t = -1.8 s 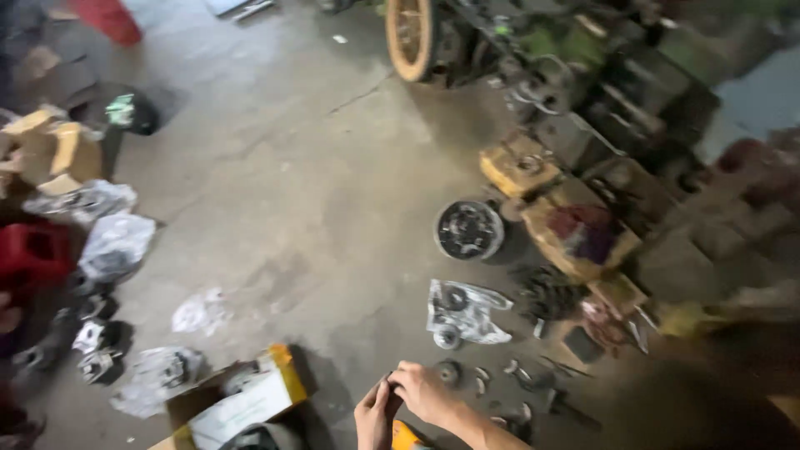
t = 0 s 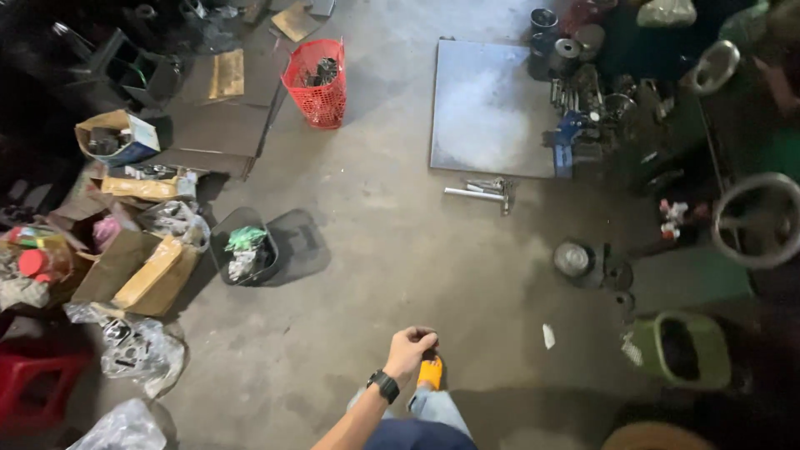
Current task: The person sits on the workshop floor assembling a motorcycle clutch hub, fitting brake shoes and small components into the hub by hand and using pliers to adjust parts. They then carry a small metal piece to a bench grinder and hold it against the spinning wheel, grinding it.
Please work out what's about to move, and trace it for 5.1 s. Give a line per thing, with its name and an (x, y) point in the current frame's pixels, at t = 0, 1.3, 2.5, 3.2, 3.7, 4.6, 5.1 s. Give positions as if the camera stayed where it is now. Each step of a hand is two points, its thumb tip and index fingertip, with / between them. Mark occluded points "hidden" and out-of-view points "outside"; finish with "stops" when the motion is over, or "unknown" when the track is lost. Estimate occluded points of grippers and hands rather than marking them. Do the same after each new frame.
small dark metal springs: (429, 346) outside outside outside outside outside outside
left hand: (430, 334)/(433, 333) outside outside outside outside outside outside
right hand: (508, 399)/(506, 396) outside outside outside outside outside outside

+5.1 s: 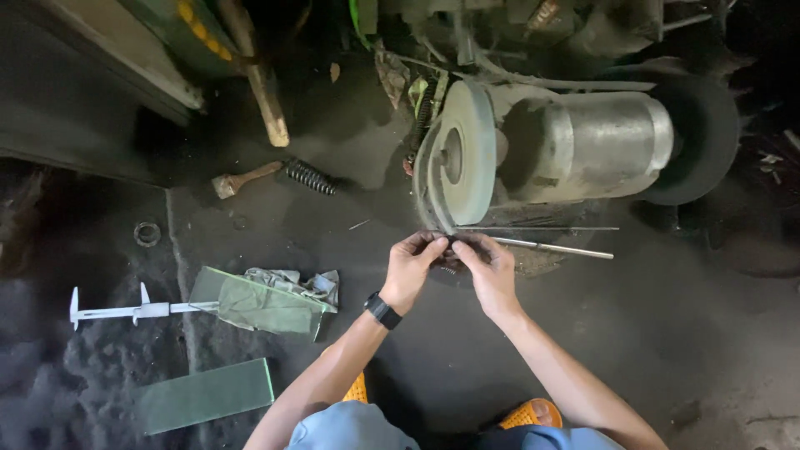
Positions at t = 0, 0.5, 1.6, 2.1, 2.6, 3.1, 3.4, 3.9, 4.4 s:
left hand: (441, 241)/(446, 241) (448, 239)/(455, 235) (451, 232)/(456, 230) (451, 232)/(454, 230) (453, 230)/(457, 228) (454, 242)/(458, 236) (443, 236)/(449, 233) (451, 237)/(456, 231) (456, 231)/(460, 228)
right hand: (459, 246)/(456, 239) (466, 241)/(464, 236) (468, 234)/(465, 229) (468, 233)/(466, 231) (471, 232)/(468, 229) (469, 248)/(469, 242) (471, 246)/(469, 236) (468, 240)/(465, 234) (470, 232)/(468, 228)

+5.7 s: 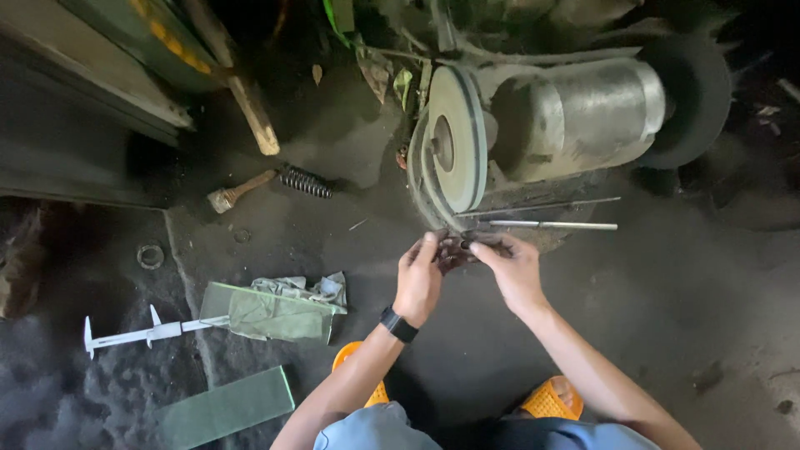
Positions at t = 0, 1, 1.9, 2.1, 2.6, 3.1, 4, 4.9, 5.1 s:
small dark metal springs: (455, 249) (464, 241) (459, 225) (458, 227) (460, 227) (464, 239) (458, 232) stops
left hand: (434, 235)/(449, 233) (451, 230)/(455, 226) (451, 218)/(457, 216) (449, 220)/(453, 217) (450, 218)/(454, 216) (454, 236)/(458, 227) (448, 225)/(454, 221) (452, 217)/(456, 213) (451, 217)/(455, 214)
right hand: (478, 245)/(476, 239) (475, 236)/(472, 227) (469, 219)/(466, 215) (468, 219)/(466, 216) (469, 218)/(467, 218) (474, 242)/(472, 235) (468, 229)/(464, 222) (471, 217)/(468, 212) (471, 217)/(467, 213)

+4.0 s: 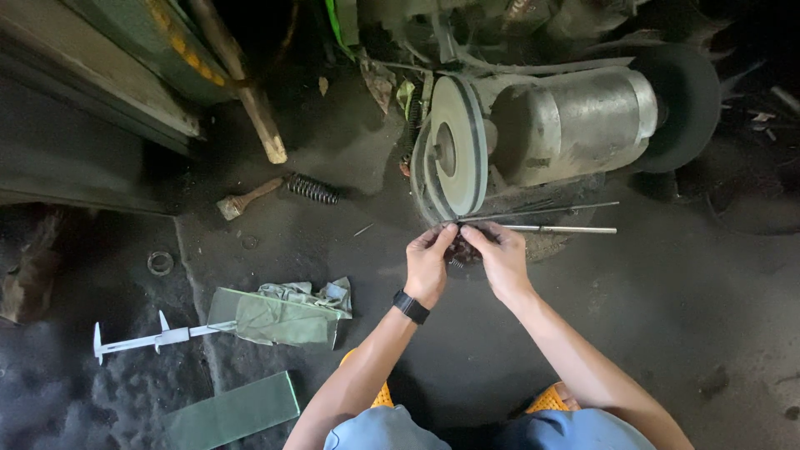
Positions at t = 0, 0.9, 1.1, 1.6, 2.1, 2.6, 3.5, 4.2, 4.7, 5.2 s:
small dark metal springs: (459, 235) (461, 230) (460, 229) (459, 232) (454, 256) (458, 258) (462, 244) (463, 229) (461, 229) (463, 237)
left hand: (449, 228)/(455, 225) (452, 221)/(456, 217) (451, 221)/(456, 218) (450, 224)/(454, 220) (428, 240)/(451, 242) (423, 236)/(461, 235) (452, 236)/(458, 231) (455, 223)/(458, 220) (451, 224)/(454, 221) (452, 231)/(455, 228)
right hand: (468, 232)/(464, 226) (471, 220)/(468, 216) (471, 220)/(467, 217) (470, 222)/(467, 220) (499, 253)/(490, 249) (461, 264)/(457, 252) (471, 237)/(466, 235) (472, 221)/(471, 222) (469, 222)/(470, 223) (476, 231)/(476, 230)

